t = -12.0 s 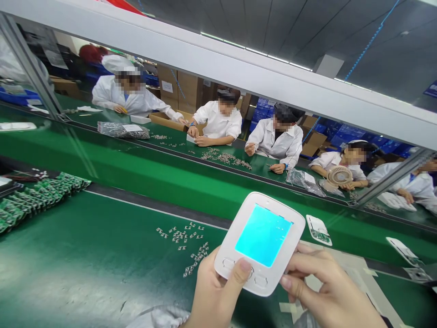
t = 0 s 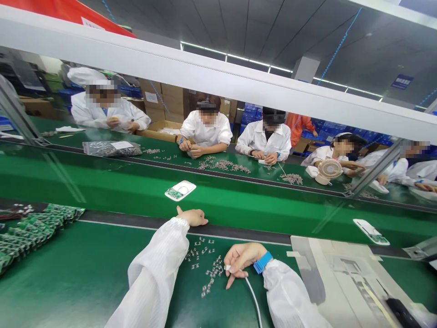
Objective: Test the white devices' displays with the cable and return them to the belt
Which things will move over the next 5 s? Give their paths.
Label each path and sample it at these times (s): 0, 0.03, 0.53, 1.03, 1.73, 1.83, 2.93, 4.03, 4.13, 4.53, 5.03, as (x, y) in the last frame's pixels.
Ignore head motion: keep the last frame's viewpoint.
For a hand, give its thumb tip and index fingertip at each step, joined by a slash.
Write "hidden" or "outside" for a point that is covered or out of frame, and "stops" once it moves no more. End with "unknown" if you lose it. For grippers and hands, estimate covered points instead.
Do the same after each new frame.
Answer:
white device with display: (180, 190) (180, 190) (180, 190) (180, 190) (218, 194) (220, 194) (257, 200) hidden hidden (295, 230) (295, 233)
white USB cable: (249, 287) (249, 287) (250, 287) (252, 288) (252, 285) (253, 285) (274, 281) (304, 287) (307, 290) (294, 250) (300, 254)
left hand: (210, 221)/(202, 225) (210, 221)/(202, 225) (219, 225)/(214, 225) unknown
right hand: (228, 271)/(228, 276) (228, 271)/(228, 276) (229, 272)/(230, 278) (226, 269)/(229, 276) (230, 272)/(229, 275) (231, 272)/(229, 275) (259, 251)/(253, 256) (278, 232)/(290, 243) (278, 233)/(291, 244) (292, 247)/(307, 258) (294, 249)/(296, 260)

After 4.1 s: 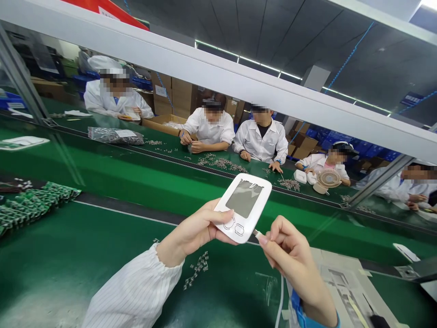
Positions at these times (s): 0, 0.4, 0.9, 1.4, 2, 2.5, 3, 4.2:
white device with display: (242, 208) (255, 216) (260, 221) (262, 224) (256, 217) (258, 218) (266, 226) (246, 213)
white USB cable: (281, 290) (275, 250) (279, 254) (278, 261) (276, 271) (276, 271) (276, 271) (259, 249)
left hand: (238, 214)/(244, 205) (252, 227)/(250, 207) (257, 237)/(250, 211) (256, 240)/(254, 212) (253, 228)/(251, 208) (248, 232)/(249, 223) (250, 239)/(249, 238) (238, 212)/(239, 205)
right hand: (262, 232)/(274, 244) (274, 247)/(288, 260) (275, 249)/(276, 261) (274, 251)/(263, 249) (293, 228)/(295, 223) (293, 227)/(298, 226) (294, 226)/(304, 225) (265, 251)/(265, 268)

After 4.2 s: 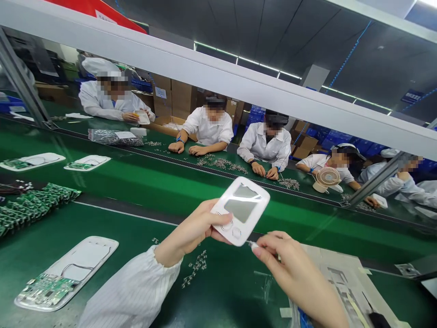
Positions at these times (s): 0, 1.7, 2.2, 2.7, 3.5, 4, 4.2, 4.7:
white device with display: (68, 273) hidden hidden hidden (237, 206) (239, 208) (240, 213) (242, 222)
white USB cable: (254, 246) hidden (269, 302) (276, 301) (269, 266) (254, 237) (284, 292) (266, 246)

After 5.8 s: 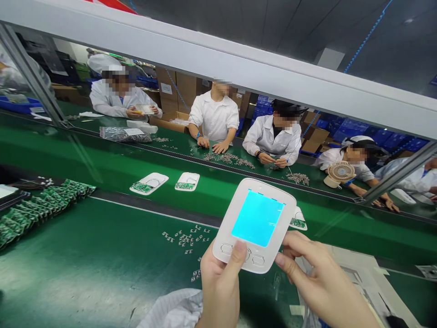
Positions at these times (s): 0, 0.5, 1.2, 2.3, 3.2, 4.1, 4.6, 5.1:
white device with display: (255, 225) (255, 225) (260, 221) (269, 228) (179, 172) (217, 203) stops
white device with display: (187, 181) (187, 181) (187, 181) (187, 181) (187, 181) (261, 198) (267, 197) (281, 207)
white USB cable: hidden hidden (285, 271) (296, 277) (304, 323) hidden hidden (304, 249)
left hand: (243, 238)/(242, 221) (243, 238)/(243, 217) (252, 234)/(253, 221) (256, 237)/(261, 227) (175, 179)/(174, 179) (268, 204)/(261, 200) (276, 202)/(269, 197) (257, 204)/(262, 197)
right hand: (275, 253)/(265, 253) (278, 254)/(277, 255) (309, 231)/(319, 238) (298, 247)/(321, 286) outside unknown

